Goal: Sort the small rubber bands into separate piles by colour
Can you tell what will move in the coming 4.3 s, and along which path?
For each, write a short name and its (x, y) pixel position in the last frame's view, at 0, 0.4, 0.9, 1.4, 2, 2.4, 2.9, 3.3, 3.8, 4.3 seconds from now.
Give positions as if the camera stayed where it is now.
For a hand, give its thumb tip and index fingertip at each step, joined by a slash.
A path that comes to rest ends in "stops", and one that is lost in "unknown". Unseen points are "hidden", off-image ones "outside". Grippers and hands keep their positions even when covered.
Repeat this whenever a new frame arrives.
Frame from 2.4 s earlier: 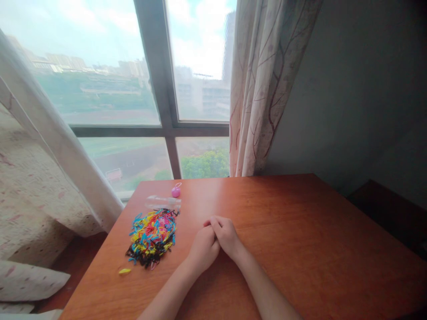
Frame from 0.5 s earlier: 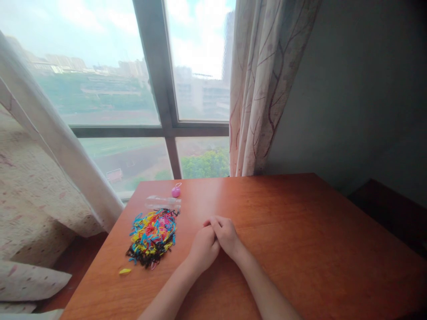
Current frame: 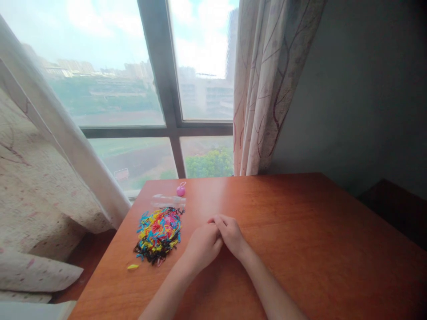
pile of colourful rubber bands: (159, 234) (159, 234) (159, 234) (157, 233) (159, 239) (181, 243) (220, 233) (224, 234) (226, 238) (217, 242)
left hand: (219, 236)/(229, 234) (171, 214)/(173, 213) (158, 212)/(163, 207) (156, 213)/(161, 208) (162, 219)/(168, 216) (187, 224)/(192, 225) (224, 220)/(226, 224) (222, 219)/(226, 215) (223, 239)/(231, 229) (169, 248)/(171, 232)
right hand: (215, 216)/(206, 224) (213, 217)/(206, 226) (200, 222)/(195, 225) (167, 212)/(167, 208) (167, 217)/(166, 217) (190, 222)/(189, 225) (227, 218)/(224, 224) (237, 210)/(233, 220) (236, 216)/(228, 213) (231, 226)/(221, 217)

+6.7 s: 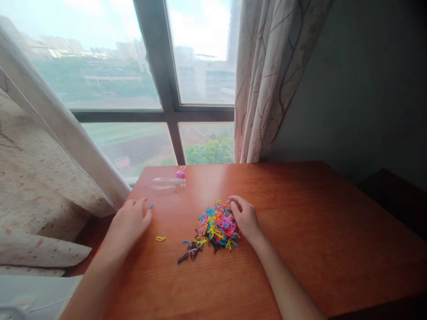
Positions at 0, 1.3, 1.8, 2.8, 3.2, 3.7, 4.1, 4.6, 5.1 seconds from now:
pile of colourful rubber bands: (218, 226) (215, 227) (215, 230) (217, 229) (209, 229) (205, 230) (207, 228) (207, 227) (211, 230)
left hand: (151, 208)/(151, 202) (206, 217)/(210, 220) (183, 236)/(187, 228) (201, 233)/(207, 234) (184, 256)/(188, 249) (190, 246)/(185, 235) (193, 237)/(194, 209) (191, 234)/(201, 208) (201, 221)/(204, 203)
right hand: (233, 203)/(227, 201) (222, 207)/(215, 201) (206, 204)/(197, 200) (241, 244)/(227, 226) (224, 229)/(213, 223) (223, 231)/(209, 224) (231, 252)/(227, 232) (233, 223)/(225, 218) (225, 217)/(213, 207)

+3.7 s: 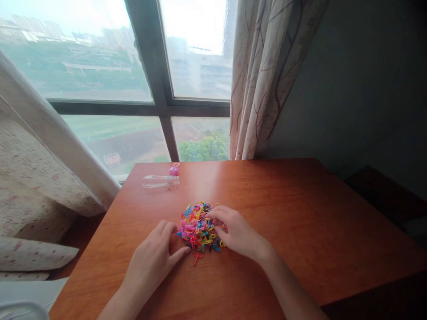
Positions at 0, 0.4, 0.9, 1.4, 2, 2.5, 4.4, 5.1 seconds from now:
clear plastic bottle: (161, 182) (161, 182) (161, 182) (161, 182) (161, 182) (161, 182) (163, 191) (197, 190)
pink bottle cap with loop: (174, 171) (174, 171) (174, 171) (174, 171) (174, 171) (174, 171) hidden (222, 182)
left hand: (185, 245)/(179, 233) (188, 236)/(189, 207) (186, 232)/(195, 206) (195, 219)/(199, 201) (196, 214)/(202, 211) (205, 212)/(204, 200) (159, 194)/(159, 184) (194, 191)/(195, 182)
right hand: (219, 229)/(204, 222) (227, 249)/(223, 229) (228, 220)/(220, 215) (220, 215)/(208, 205) (207, 203)/(200, 206) (210, 204)/(201, 202) unknown

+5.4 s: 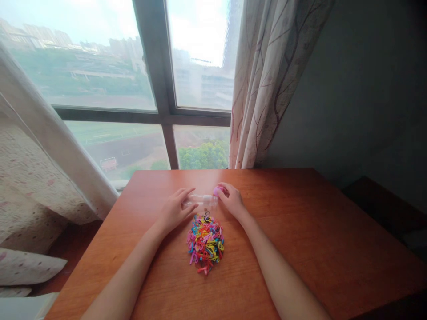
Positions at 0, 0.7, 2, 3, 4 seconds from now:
left hand: (196, 204)/(196, 189) (198, 205)/(198, 192) (192, 225)/(190, 230) (205, 253)/(207, 257) (197, 246)/(199, 250)
right hand: (218, 191)/(217, 186) (229, 190)/(225, 186) (230, 212)/(227, 214) (227, 235)/(225, 237) (213, 273)/(217, 273)

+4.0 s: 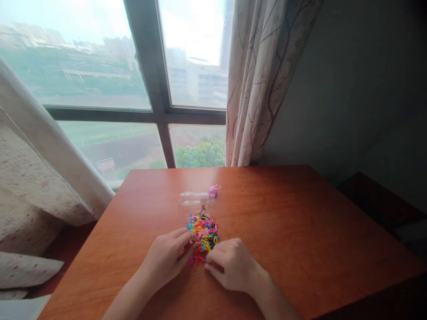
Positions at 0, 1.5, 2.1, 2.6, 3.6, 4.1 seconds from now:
small red rubber band: hidden hidden hidden (202, 259) (216, 245) (237, 231)
left hand: (191, 243)/(194, 247) (192, 245)/(194, 248) (192, 249)/(196, 253) (191, 249)/(196, 249) (197, 254)/(199, 258) (196, 253)/(199, 256)
right hand: (208, 268)/(211, 269) (232, 223)/(230, 223) (200, 267)/(203, 273) (208, 262)/(204, 262) (220, 248)/(217, 251) (241, 234)/(240, 238)

